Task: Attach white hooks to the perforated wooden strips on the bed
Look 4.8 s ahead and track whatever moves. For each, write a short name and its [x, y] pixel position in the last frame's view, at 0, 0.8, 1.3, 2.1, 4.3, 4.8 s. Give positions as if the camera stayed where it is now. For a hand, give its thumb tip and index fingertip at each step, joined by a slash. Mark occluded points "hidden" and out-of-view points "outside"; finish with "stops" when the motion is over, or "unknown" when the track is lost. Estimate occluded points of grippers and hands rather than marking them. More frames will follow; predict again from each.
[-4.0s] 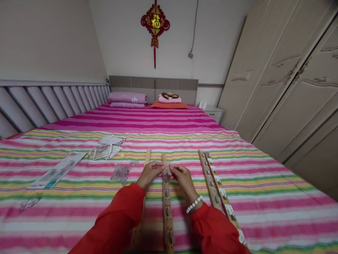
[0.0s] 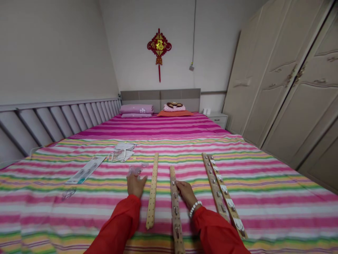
clear adhesive hook: hidden [139, 181] [166, 183] [174, 166] [172, 174] [173, 175]
left hand: [145, 176]/[139, 176] [138, 182]/[136, 181] [163, 181]/[163, 179] [174, 167]/[172, 166] [172, 172]/[170, 173] [173, 171]/[170, 174]
right hand: [175, 180]/[177, 189] [178, 179]/[178, 184] [170, 179]/[169, 178] [176, 168]/[177, 169] [173, 175]/[176, 173] unknown

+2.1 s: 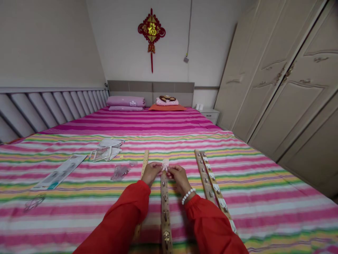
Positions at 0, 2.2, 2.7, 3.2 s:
clear adhesive hook: [165, 166] [163, 173] stops
left hand: [166, 167]/[163, 166] [163, 171]/[161, 172] stops
right hand: [167, 168]/[168, 169] [164, 175]/[168, 172] unknown

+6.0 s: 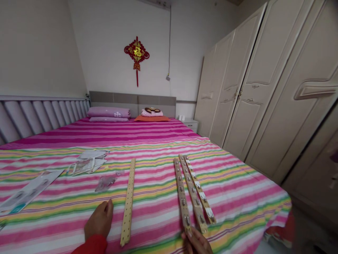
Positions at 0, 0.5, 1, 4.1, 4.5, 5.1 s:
clear adhesive hook: hidden hidden hidden hidden [146, 204] [165, 236]
left hand: [112, 200]/[110, 214] [112, 200]/[110, 214] [112, 200]/[110, 213] [121, 178]/[123, 179] [140, 209]/[144, 212] [162, 237]/[159, 243]

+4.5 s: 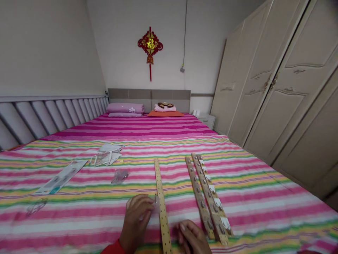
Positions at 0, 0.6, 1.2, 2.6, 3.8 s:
clear adhesive hook: [156, 203] [174, 241] [169, 230] [165, 240] [162, 241]
left hand: [150, 208]/[153, 211] [171, 241]/[167, 246] [160, 228]/[160, 232] [167, 235]/[168, 247] [163, 235]/[163, 251]
right hand: [181, 223]/[179, 234] [172, 225]/[168, 221] [172, 228]/[175, 222] [169, 238]/[170, 236] [158, 222]/[167, 232]

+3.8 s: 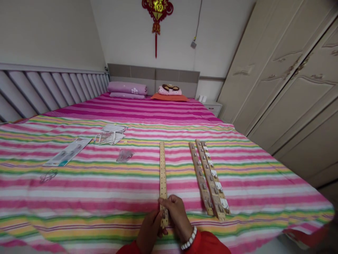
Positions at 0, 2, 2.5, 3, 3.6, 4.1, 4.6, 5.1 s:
clear adhesive hook: [164, 213] [162, 202] stops
clear adhesive hook: hidden hidden hidden [117, 162] [132, 170] [156, 199] [161, 199] [162, 205]
left hand: [166, 209]/[164, 220] [162, 183]/[160, 198] [137, 174]/[136, 177] [118, 163]/[120, 161] [135, 176]/[134, 174] [160, 206]/[156, 214] [156, 201]/[154, 209] [161, 207]/[159, 208]
right hand: [161, 198]/[169, 206] [161, 203]/[161, 206] [165, 206]/[162, 204] unknown

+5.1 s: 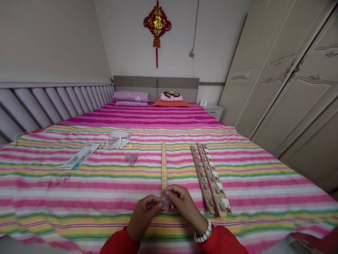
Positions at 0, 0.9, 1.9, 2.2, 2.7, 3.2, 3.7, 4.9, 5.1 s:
clear adhesive hook: [165, 202] [165, 182] [165, 185] stops
left hand: [164, 203]/[163, 205] [164, 182]/[162, 183] [164, 187]/[158, 184] [165, 188]/[159, 184] [166, 188]/[159, 185] [162, 182]/[157, 184] [135, 165]/[129, 163] [162, 172]/[160, 171] [168, 175]/[164, 174]
right hand: [165, 191]/[163, 193] [167, 177]/[169, 177] [166, 179]/[169, 178] [163, 180]/[170, 178] [162, 178]/[170, 178] [168, 171]/[172, 179] [168, 171]/[172, 179] [172, 171]/[169, 173] [173, 171]/[171, 176]

